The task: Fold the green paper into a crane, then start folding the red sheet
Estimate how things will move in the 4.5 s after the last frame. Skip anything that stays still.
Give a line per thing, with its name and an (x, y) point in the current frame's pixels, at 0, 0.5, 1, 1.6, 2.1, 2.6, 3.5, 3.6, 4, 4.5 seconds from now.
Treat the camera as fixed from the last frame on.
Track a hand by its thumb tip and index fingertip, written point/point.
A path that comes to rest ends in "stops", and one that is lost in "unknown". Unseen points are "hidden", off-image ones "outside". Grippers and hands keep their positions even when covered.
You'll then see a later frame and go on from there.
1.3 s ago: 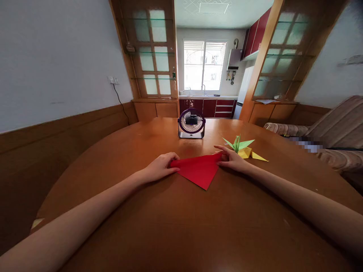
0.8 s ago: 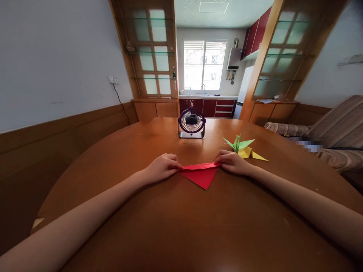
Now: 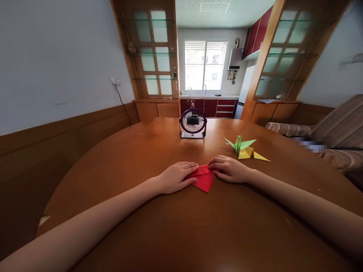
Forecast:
red origami paper: (202, 175) (202, 176) (201, 172) (197, 161) (196, 169) (198, 168) stops
left hand: (197, 181)/(201, 169) (191, 188)/(200, 175) (186, 177)/(187, 178) (182, 160)/(185, 158) (184, 168)/(187, 166) (186, 177)/(196, 176) (199, 183)/(197, 176) (200, 186)/(199, 176) (198, 194)/(201, 176) (198, 190)/(199, 188)
right hand: (214, 172)/(208, 172) (218, 173)/(212, 172) (219, 174)/(213, 170) (214, 164)/(212, 163) (213, 171)/(208, 167) (214, 174)/(205, 173) (212, 183)/(200, 184) stops

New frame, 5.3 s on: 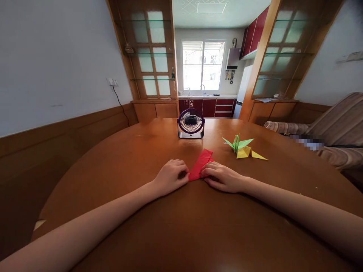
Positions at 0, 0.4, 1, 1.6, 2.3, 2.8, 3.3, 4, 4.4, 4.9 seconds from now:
left hand: (188, 174)/(187, 177) (189, 173)/(187, 175) (194, 180)/(186, 175) (193, 179)/(184, 174) (190, 180)/(191, 178) (181, 173)/(184, 175) (183, 168)/(181, 164) (191, 178)/(188, 164) (188, 176)/(193, 165) (195, 183)/(198, 179)
right hand: (207, 180)/(201, 181) (208, 182)/(197, 182) (208, 182)/(196, 182) (207, 182)/(195, 181) (208, 174)/(199, 172) (207, 176)/(199, 173) (212, 165)/(205, 166) (210, 173)/(201, 170) (211, 174)/(204, 172) (212, 183)/(200, 177)

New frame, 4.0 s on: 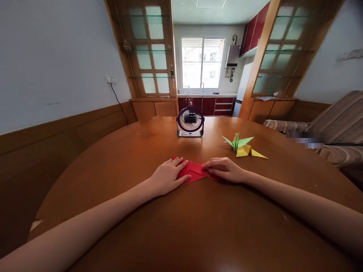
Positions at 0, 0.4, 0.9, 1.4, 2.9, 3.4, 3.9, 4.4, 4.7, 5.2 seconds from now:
red origami paper: (194, 171) (195, 170) (195, 172) (189, 171) (170, 162) (170, 162) (179, 169) (180, 168) (183, 168) (186, 171)
left hand: (190, 176)/(188, 162) (187, 174)/(192, 164) (195, 181)/(198, 177) (192, 178)/(191, 176) (197, 173)/(193, 172) (196, 174)/(193, 171) (169, 152)/(169, 153) (176, 160)/(174, 158) (183, 168)/(177, 155) (186, 171)/(185, 157)
right hand: (210, 171)/(201, 169) (211, 172)/(204, 170) (211, 182)/(200, 175) (209, 179)/(201, 175) (205, 174)/(197, 177) (211, 175)/(205, 177) (213, 173)/(206, 176) (210, 176)/(203, 178) (209, 178)/(201, 180) (201, 173)/(194, 170)

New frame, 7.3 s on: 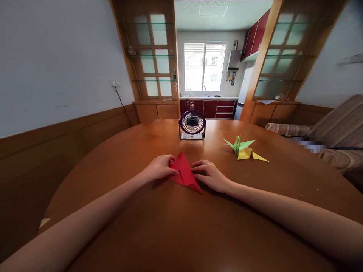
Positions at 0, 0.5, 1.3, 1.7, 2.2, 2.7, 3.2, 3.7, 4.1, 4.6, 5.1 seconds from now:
red origami paper: (184, 172) (184, 171) (188, 173) (188, 172) (187, 171) (188, 172) (188, 171) (187, 174) (189, 173) (193, 163) (191, 164)
left hand: (179, 173)/(176, 163) (179, 172)/(180, 156) (187, 168)/(191, 154) (192, 168)/(193, 156) (195, 171)/(194, 162) (194, 171)/(190, 168) (191, 168)/(191, 169) (193, 167)/(192, 174) (193, 167)/(197, 172) (186, 162)/(191, 159) (184, 163)/(187, 158)
right hand: (195, 176)/(188, 173) (195, 175)/(189, 172) (196, 165)/(192, 165) (195, 164)/(194, 170) (195, 165)/(196, 173) (194, 166)/(195, 173) (195, 166)/(196, 173) (195, 165)/(197, 173) (196, 166)/(199, 172) (199, 166)/(195, 164) (199, 170)/(197, 170)

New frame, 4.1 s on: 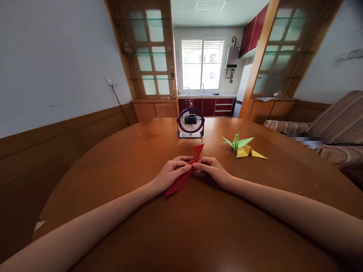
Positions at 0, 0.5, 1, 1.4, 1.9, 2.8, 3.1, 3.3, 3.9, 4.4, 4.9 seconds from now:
red origami paper: (187, 172) (190, 162) (188, 163) (186, 166) (181, 158) (182, 161) (180, 161) (180, 160) (184, 155) (186, 166) (187, 167)
left hand: (191, 166)/(195, 172) (183, 161)/(188, 158) (182, 163)/(185, 158) (176, 161)/(179, 158) (181, 159)/(181, 152) (179, 154)/(173, 146) (178, 151)/(173, 146) (179, 152)/(178, 149) (177, 158)/(178, 159) (180, 169)/(182, 168) (183, 173)/(186, 159)
right hand: (193, 165)/(197, 171) (196, 165)/(193, 163) (197, 169)/(195, 169) (201, 166)/(201, 167) (199, 159)/(199, 159) (197, 161)/(195, 158) (197, 161)/(195, 157) (196, 163)/(194, 155) (201, 159)/(197, 157) (196, 179)/(192, 178) (196, 175)/(191, 174)

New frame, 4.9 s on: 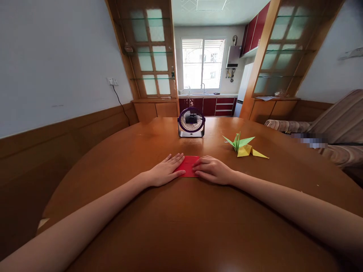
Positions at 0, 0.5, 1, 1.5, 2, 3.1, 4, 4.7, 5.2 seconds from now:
left hand: (185, 172)/(187, 158) (182, 164)/(186, 161) (182, 166)/(175, 171) (182, 169)/(189, 162) (182, 167)/(182, 161) (179, 164)/(181, 164) (176, 163)/(178, 158) (176, 173)/(182, 166) (178, 163)/(175, 166)
right hand: (197, 174)/(192, 173) (197, 170)/(192, 164) (199, 169)/(195, 170) (199, 169)/(192, 169) (197, 174)/(195, 175) (204, 164)/(206, 167) (204, 163)/(199, 164) (203, 167)/(198, 164) (204, 167)/(198, 165)

